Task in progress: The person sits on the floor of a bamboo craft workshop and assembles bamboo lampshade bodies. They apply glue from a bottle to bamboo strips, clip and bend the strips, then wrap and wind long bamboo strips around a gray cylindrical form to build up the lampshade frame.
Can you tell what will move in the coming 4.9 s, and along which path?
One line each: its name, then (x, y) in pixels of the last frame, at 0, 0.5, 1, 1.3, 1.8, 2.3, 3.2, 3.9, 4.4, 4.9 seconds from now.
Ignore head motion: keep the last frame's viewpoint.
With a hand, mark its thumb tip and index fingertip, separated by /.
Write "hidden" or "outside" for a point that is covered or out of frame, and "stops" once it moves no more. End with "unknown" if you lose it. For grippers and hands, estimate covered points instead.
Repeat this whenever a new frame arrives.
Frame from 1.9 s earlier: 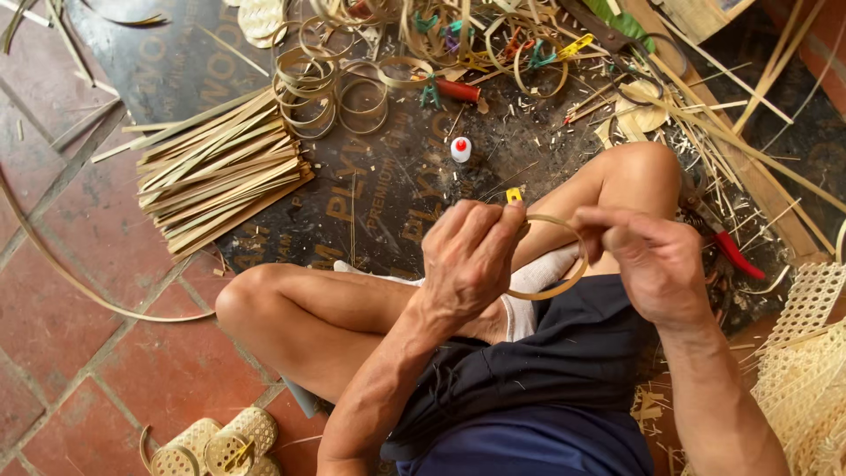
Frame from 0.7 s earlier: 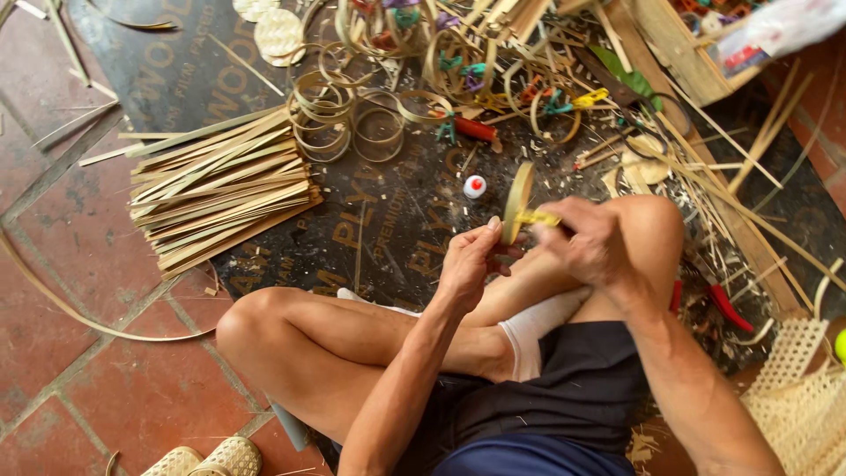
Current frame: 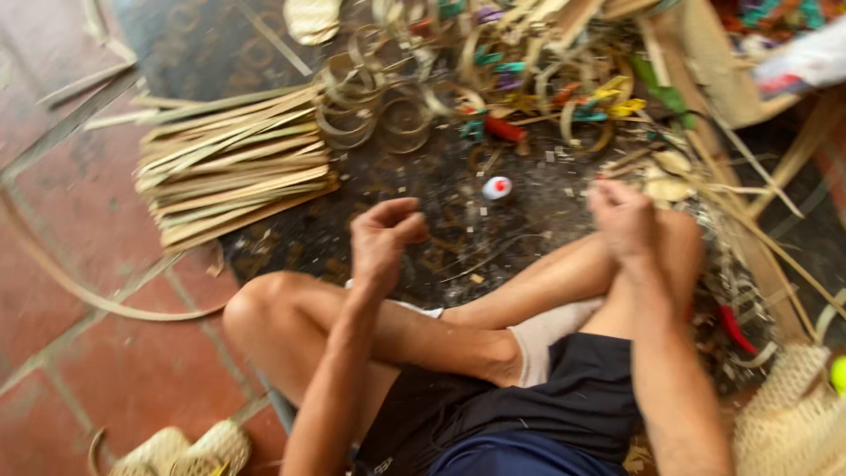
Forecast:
left hand: (421, 218)/(418, 204) (467, 285)/(467, 252) (475, 298)/(473, 260) (469, 297)/(469, 263) (470, 293)/(470, 263) (448, 272)/(448, 245) (454, 278)/(447, 254) (457, 281)/(452, 257) (454, 255)/(459, 242) (281, 163)/(285, 163)
right hand: (596, 185)/(596, 179) (479, 274)/(473, 279) (495, 277)/(476, 282) (484, 280)/(469, 284) (479, 273)/(470, 279) (479, 269)/(470, 280) (467, 273)/(465, 275) (470, 268)/(463, 274) (468, 255)/(467, 268) (468, 253)/(458, 246)

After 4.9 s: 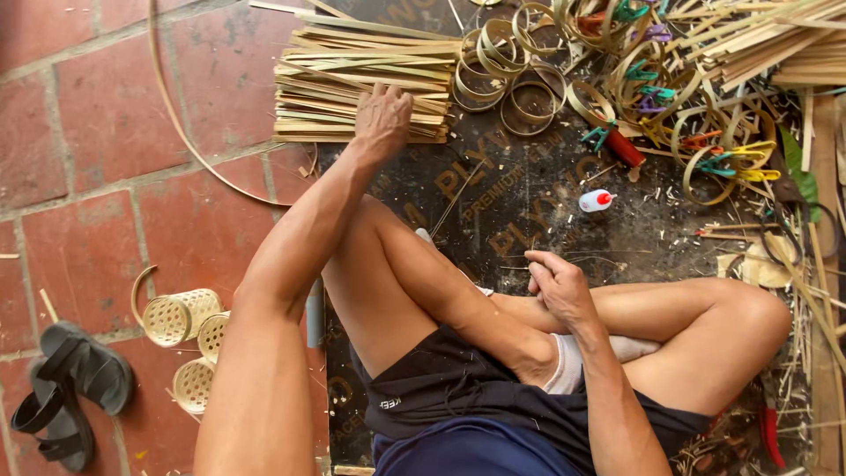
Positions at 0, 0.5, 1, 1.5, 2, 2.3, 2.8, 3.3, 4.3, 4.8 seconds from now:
gray cylindrical pipe: (315, 315) (315, 315) (315, 315) (315, 315) (315, 315) (316, 257) (409, 220) (590, 280) (594, 332) (518, 358)
white glue bottle with red cap: (596, 201) (596, 201) (655, 206) (687, 205) stops
flat bamboo strip: hidden hidden hidden hidden (431, 137) (422, 150) (634, 203) (751, 373) (622, 366) (552, 338)
left hand: (400, 110)/(403, 111) (411, 119)/(415, 122) (429, 137)/(437, 140) (431, 130)/(444, 134) (289, 233)/(270, 222) (327, 257)/(309, 252) (393, 228)/(420, 214) (562, 273)/(590, 299) (551, 330)/(588, 345) (584, 339)/(583, 333)
right hand: (534, 265)/(526, 254) (567, 251)/(576, 238) (634, 201)/(654, 192) (649, 237)/(650, 228) (436, 145)/(438, 141) (429, 150)/(435, 154) (650, 193)/(640, 187) (730, 355)/(717, 347) (771, 336)/(746, 327) (563, 349)/(577, 331)

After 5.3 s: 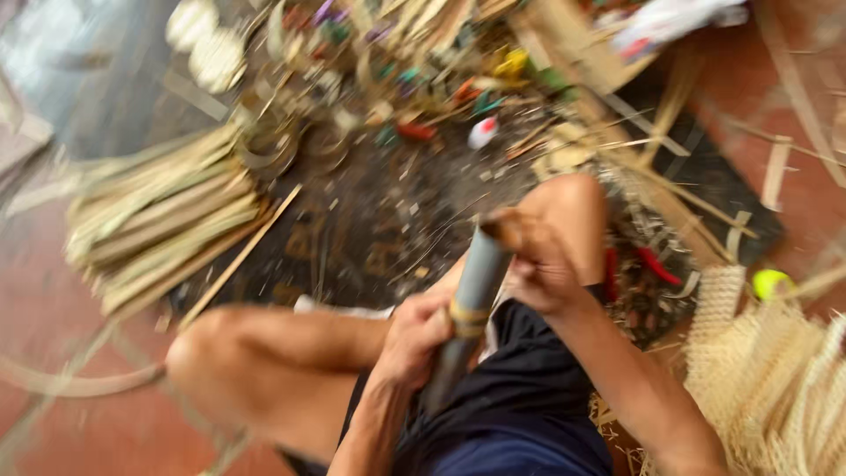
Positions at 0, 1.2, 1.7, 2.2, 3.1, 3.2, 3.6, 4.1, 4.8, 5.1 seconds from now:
gray cylindrical pipe: (469, 311) (440, 273) (466, 292) (491, 339) (440, 393) (452, 375) (347, 268) (196, 289) (253, 269) (383, 232)
flat bamboo strip: (471, 315) (480, 244) (476, 257) (505, 334) (416, 283) (408, 278) (379, 261) (455, 210) stops
flat bamboo strip: (241, 257) (241, 257) (241, 257) (241, 257) (241, 257) (241, 257) (241, 257) (241, 257) (344, 158) (483, 176)
left hand: (442, 314)/(474, 320) (449, 266)/(452, 220) (456, 273)/(461, 252) (471, 315)/(522, 337) (483, 329)/(520, 354) (453, 317)/(490, 336) (337, 252)/(361, 266) (169, 297)/(197, 261) (239, 267)/(261, 243) (360, 224)/(391, 217)
right hand: (521, 236)/(497, 228) (487, 289)/(482, 267) (511, 260)/(505, 258) (530, 346)/(499, 273) (475, 431)/(416, 406) (451, 365)/(401, 333) (397, 267)/(387, 244) (336, 217)/(340, 217) (363, 147)/(363, 149) (485, 170)/(482, 168)

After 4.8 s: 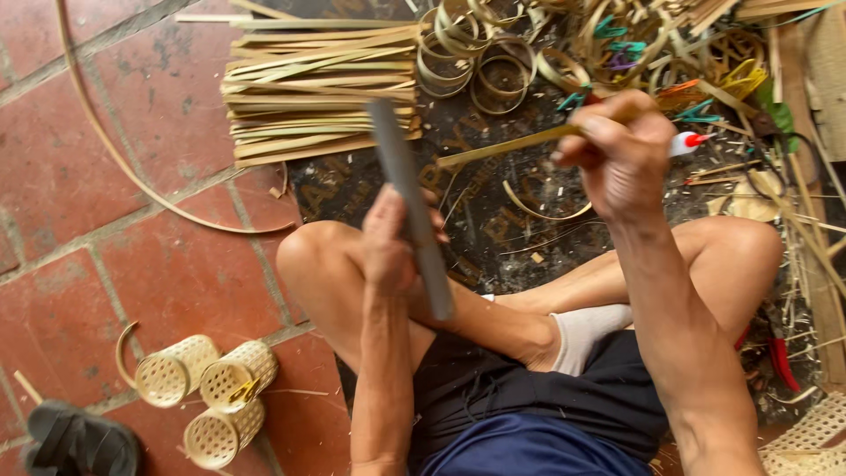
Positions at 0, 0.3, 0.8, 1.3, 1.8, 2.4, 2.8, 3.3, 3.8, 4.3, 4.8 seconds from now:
gray cylindrical pipe: (411, 209) (551, 229) (589, 262) (572, 263) (617, 392) (567, 284) (583, 361) (564, 399) (464, 267) (347, 208) (349, 202)
flat bamboo strip: (555, 134) (718, 229) (683, 302) (599, 307) (591, 374) (599, 268) (571, 344) (528, 299) (492, 260) (627, 186) (627, 186)
left hand: (386, 196)/(412, 179) (532, 210)/(558, 213) (569, 242)/(592, 268) (593, 256)/(600, 248) (617, 388)/(629, 365) (581, 295)/(597, 248) (588, 336)/(611, 362) (594, 327)/(600, 363) (457, 237)/(482, 246) (296, 196)/(330, 169) (299, 190)/(333, 162)
right hand: (580, 129)/(580, 132) (720, 221)/(716, 216) (834, 322)/(804, 301) (630, 323)/(627, 300) (670, 331)/(664, 328) (668, 328)/(657, 305) (662, 401)/(667, 342) outside/(574, 423) (556, 311)/(589, 246) (480, 167)/(483, 156) (390, 119)/(398, 122)

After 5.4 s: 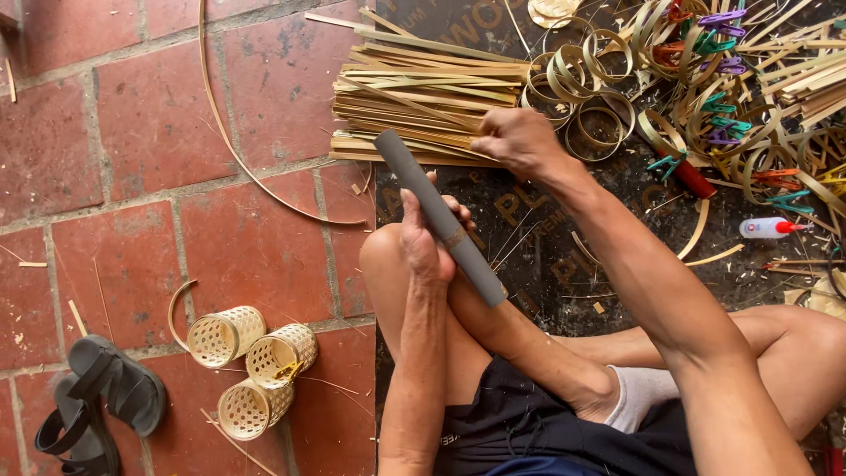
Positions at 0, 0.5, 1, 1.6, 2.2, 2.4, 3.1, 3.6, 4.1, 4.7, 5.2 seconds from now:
gray cylindrical pipe: (440, 218) (612, 284) (649, 331) (691, 399) (667, 374) (682, 429) (680, 405) (613, 342) (679, 437) (682, 455) (583, 311)
flat bamboo strip: (443, 128) (796, 316) outside (698, 381) (726, 379) (700, 325) (692, 394) (704, 334) (711, 418) (704, 416) (646, 333)
left hand: (403, 194)/(435, 178) (595, 263)/(624, 274) (642, 301)/(656, 325) (673, 379)/(686, 391) (653, 353)/(672, 376) (680, 425)/(668, 426) (690, 388)/(689, 406) (671, 356)/(686, 306) (676, 404)/(687, 432) (674, 392)/(723, 465) (587, 283)/(605, 292)
right hand: (482, 139)/(490, 139) (702, 285)/(698, 274) outside (780, 301)/(768, 297) outside/(827, 356) (696, 265)/(668, 266) (805, 362)/(771, 370) (727, 380)/(718, 359) (759, 443)/(774, 375) (755, 432)/(710, 366) (788, 321)/(758, 288)

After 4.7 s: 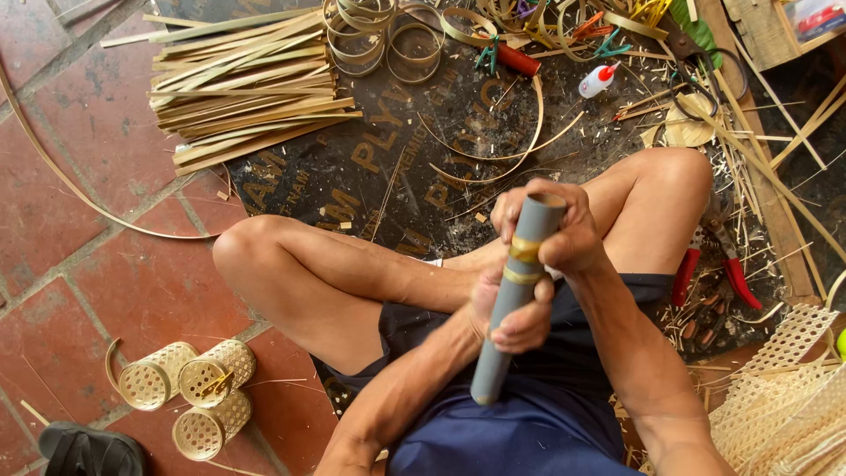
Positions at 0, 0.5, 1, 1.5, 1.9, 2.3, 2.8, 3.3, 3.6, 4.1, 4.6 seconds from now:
gray cylindrical pipe: (516, 299) (417, 210) (382, 207) (395, 210) (422, 199) (420, 217) (398, 192) (342, 201) (344, 195) (346, 195) (443, 194)
flat bamboo strip: (525, 258) (475, 207) (433, 163) (461, 122) (452, 132) (467, 100) (373, 107) hidden hidden hidden hidden
flat bamboo strip: hidden hidden hidden hidden hidden hidden hidden hidden (293, 94) (307, 56) (580, 157)
left hand: (510, 249)/(550, 293) (403, 183)/(435, 185) (341, 167)/(386, 157) (357, 168)/(403, 162) (461, 206)/(442, 180) (456, 232)/(437, 207) (429, 193)/(410, 175) (291, 190)/(317, 163) (302, 185)/(321, 158) (305, 182)/(330, 163) (424, 184)/(465, 189)
right hand: (549, 252)/(516, 212) (556, 143)/(541, 124) (506, 202)/(497, 167) (505, 149)/(503, 153) (471, 166)/(474, 171) (588, 19)/(584, 49) (416, 168)/(415, 165) (271, 39)/(283, 28) (303, 101)/(320, 94) (292, 44)/(298, 46) (522, 158)/(518, 165)

